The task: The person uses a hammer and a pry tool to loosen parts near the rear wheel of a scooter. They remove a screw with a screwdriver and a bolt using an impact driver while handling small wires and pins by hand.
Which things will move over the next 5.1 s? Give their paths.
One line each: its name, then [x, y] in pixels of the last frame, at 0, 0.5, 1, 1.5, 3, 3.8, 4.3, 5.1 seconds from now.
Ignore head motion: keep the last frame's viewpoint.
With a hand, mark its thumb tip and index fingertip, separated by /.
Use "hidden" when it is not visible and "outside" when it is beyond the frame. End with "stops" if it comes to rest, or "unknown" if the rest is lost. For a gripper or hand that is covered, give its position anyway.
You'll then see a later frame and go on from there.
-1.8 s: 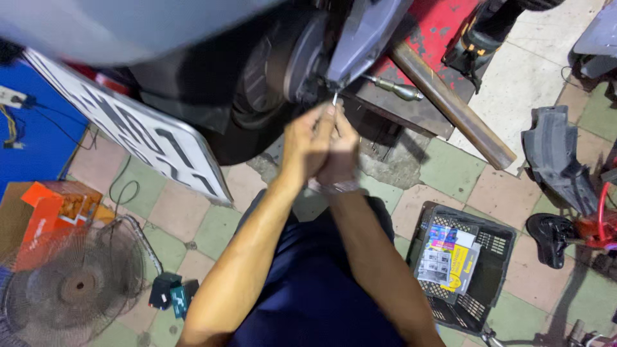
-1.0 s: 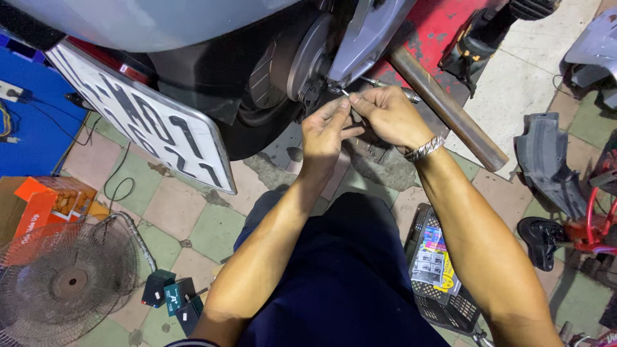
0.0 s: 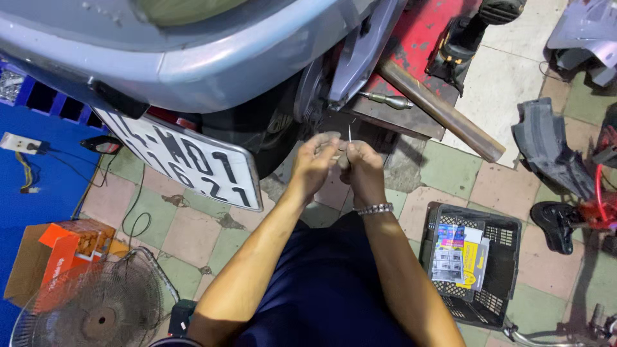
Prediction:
thin metal rod: [350, 140] [363, 146] [401, 174] [402, 172] [389, 88] stops
long screwdriver with olive handle: [370, 95] [370, 95] [370, 95] [370, 95] [434, 143] [432, 141] [436, 143] [433, 135]
left hand: [337, 141]/[341, 138] [353, 120]/[346, 114] [394, 148]/[387, 143] [400, 150]/[400, 154] [385, 104]/[391, 107] [384, 103]/[386, 103] [384, 103]/[388, 103] [407, 108]/[405, 108]
right hand: [351, 142]/[341, 149] [369, 154]/[365, 166] [401, 164]/[395, 172] [404, 161]/[395, 165] [490, 145]/[476, 131] [488, 145]/[477, 129] [485, 150]/[475, 132] [477, 135]/[460, 146]

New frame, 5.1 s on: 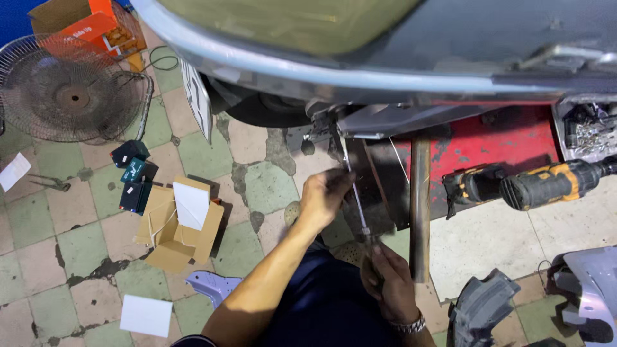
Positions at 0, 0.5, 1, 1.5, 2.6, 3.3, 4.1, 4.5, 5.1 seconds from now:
long screwdriver with olive handle: [362, 217] [360, 214] [359, 210] [366, 208] [316, 221] [228, 134] outside outside outside
left hand: [352, 177]/[354, 176] [352, 174]/[350, 178] [350, 173]/[350, 178] [354, 171]/[353, 181] [278, 179]/[279, 172] [194, 83]/[201, 86] outside outside outside
right hand: [374, 247]/[361, 243] [379, 240]/[359, 244] [378, 245]/[360, 240] [388, 239]/[375, 242] [338, 247]/[336, 243] [243, 164]/[250, 163] outside outside outside

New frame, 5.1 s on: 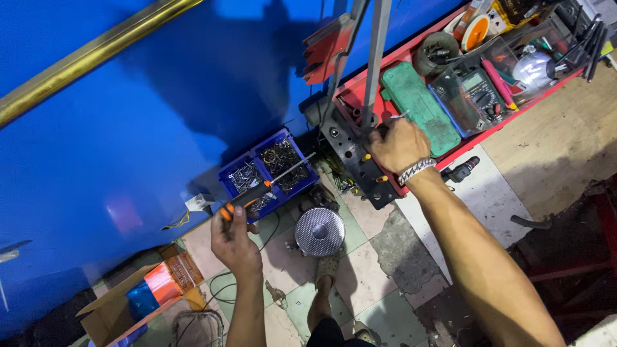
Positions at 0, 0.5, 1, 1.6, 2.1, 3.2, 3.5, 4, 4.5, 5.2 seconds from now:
orange and black screwdriver: [265, 185] [294, 211] outside outside outside outside outside outside outside outside
left hand: [238, 209]/[237, 204] [254, 236]/[262, 227] outside outside outside outside outside outside outside outside
right hand: [374, 135]/[383, 133] [372, 158]/[371, 153] outside outside outside outside outside outside outside outside

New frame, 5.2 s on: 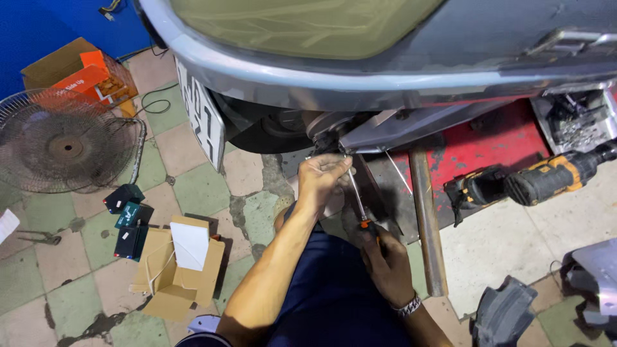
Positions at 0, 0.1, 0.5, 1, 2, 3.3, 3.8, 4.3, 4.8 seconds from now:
left hand: [349, 162]/[348, 162] [348, 163]/[347, 163] [347, 161]/[347, 162] [365, 218]/[369, 229] [366, 219]/[371, 237] [343, 174]/[341, 179] [350, 166]/[346, 171] [346, 172]/[343, 171] [345, 170]/[340, 171]
right hand: [367, 238]/[359, 235] [369, 234]/[365, 246] [374, 239]/[360, 240] [368, 246]/[357, 243] [364, 248]/[361, 243] [377, 263]/[366, 252] stops

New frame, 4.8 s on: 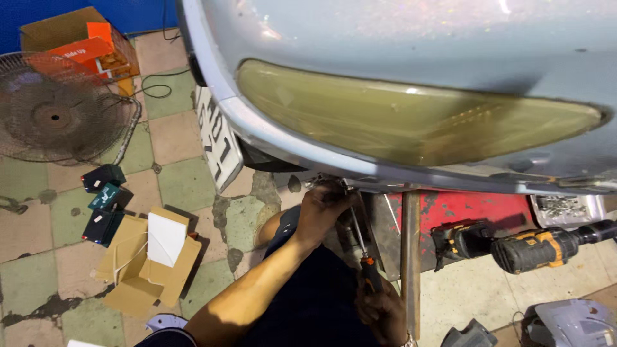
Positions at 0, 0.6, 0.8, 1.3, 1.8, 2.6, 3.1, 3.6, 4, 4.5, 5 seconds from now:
orange and black screwdriver: [367, 259] [369, 260] [367, 261] [366, 262] [356, 259] [349, 291] [331, 335] [334, 330] [350, 331] [363, 324] [370, 314]
left hand: [354, 198]/[349, 198] [357, 197]/[355, 183] [356, 197]/[355, 180] [355, 196]/[356, 180] [351, 195]/[340, 196] [327, 235]/[330, 225] [297, 272]/[302, 265] [307, 252]/[306, 250] [331, 209]/[327, 200] [331, 231]/[335, 242] [372, 329]/[369, 321]
right hand: [370, 297]/[360, 281] [373, 305]/[360, 282] [372, 301]/[359, 280] [367, 303]/[364, 275] [355, 296]/[359, 277] [337, 327]/[343, 318] outside outside outside outside outside/[363, 346]

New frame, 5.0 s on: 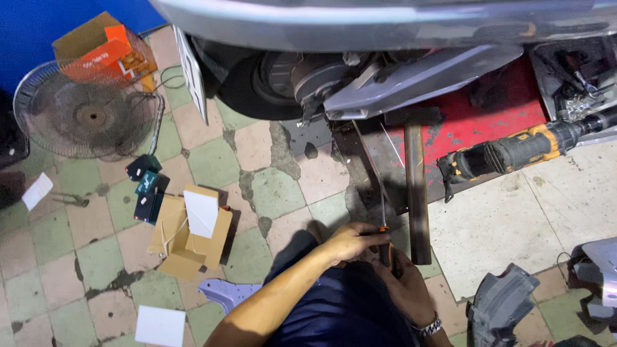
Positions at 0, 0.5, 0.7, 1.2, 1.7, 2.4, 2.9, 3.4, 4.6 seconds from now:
orange and black screwdriver: [384, 228] [379, 222] [379, 221] [328, 239] [276, 245] [262, 237] [283, 231] [367, 194] [406, 132]
black and orange impact driver: [516, 152] [516, 152] [516, 152] [516, 152] [516, 152] [516, 152] [516, 152] [516, 152] [342, 202]
left hand: [386, 238]/[384, 237] [382, 235]/[380, 230] [385, 239]/[381, 229] [335, 254]/[331, 251] [284, 259]/[288, 256] [269, 250]/[272, 249] [290, 244]/[293, 243] [372, 206]/[360, 197] [325, 145]/[323, 158]
right hand: [377, 264]/[380, 258] [381, 267]/[380, 256] [391, 261]/[389, 250] [337, 265]/[345, 262] [285, 278]/[300, 272] [266, 269]/[275, 260] [291, 264]/[294, 253] [416, 202]/[446, 193] [330, 223]/[326, 209]

